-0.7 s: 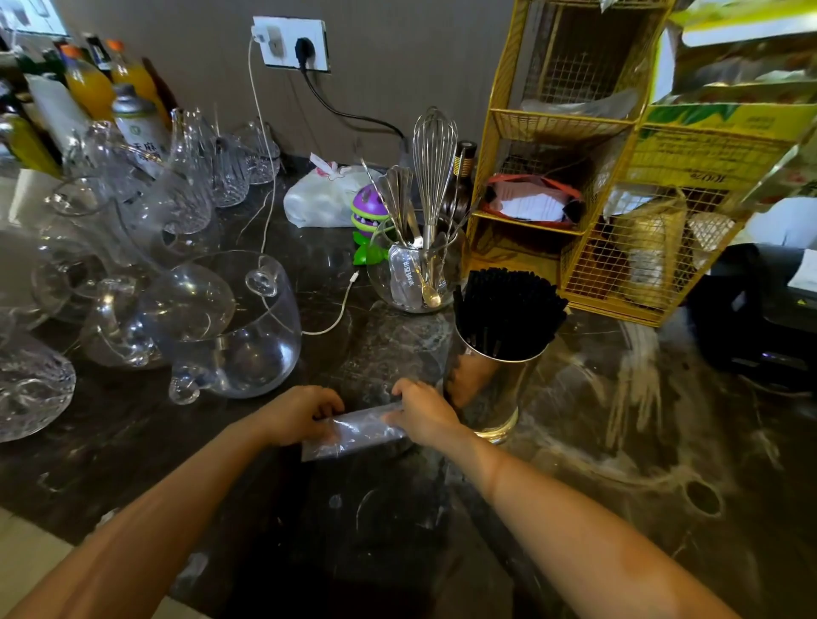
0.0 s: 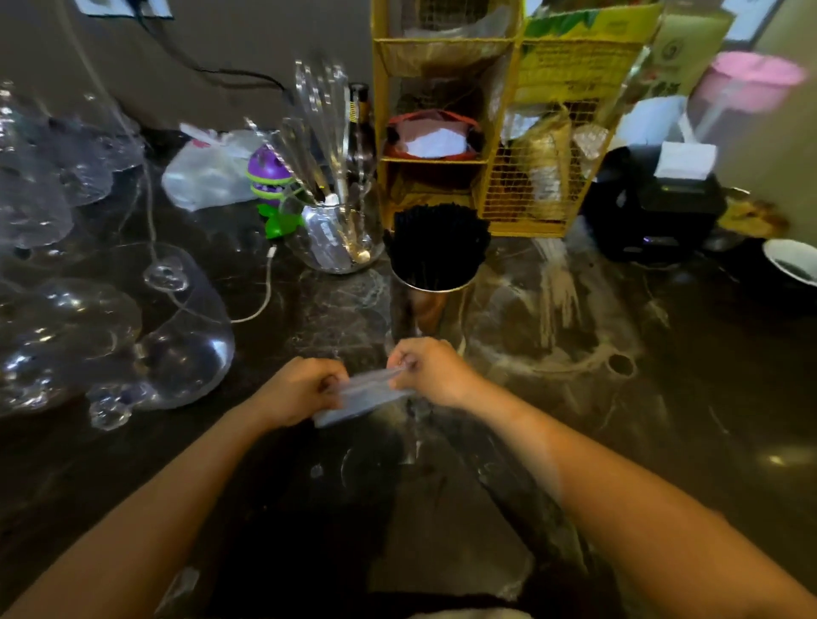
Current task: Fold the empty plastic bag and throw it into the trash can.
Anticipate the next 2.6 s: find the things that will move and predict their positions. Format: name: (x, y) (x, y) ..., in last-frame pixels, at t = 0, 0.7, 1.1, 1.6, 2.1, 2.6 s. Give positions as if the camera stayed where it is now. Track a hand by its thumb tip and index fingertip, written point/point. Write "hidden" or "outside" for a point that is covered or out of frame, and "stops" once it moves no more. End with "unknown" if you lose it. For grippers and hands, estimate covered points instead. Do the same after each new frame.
folded clear plastic bag: (364, 393) (809, 588) outside outside outside outside
left hand: (346, 400)/(353, 394) (750, 575)/(733, 555) outside outside outside outside
right hand: (388, 380)/(387, 369) outside outside outside outside outside

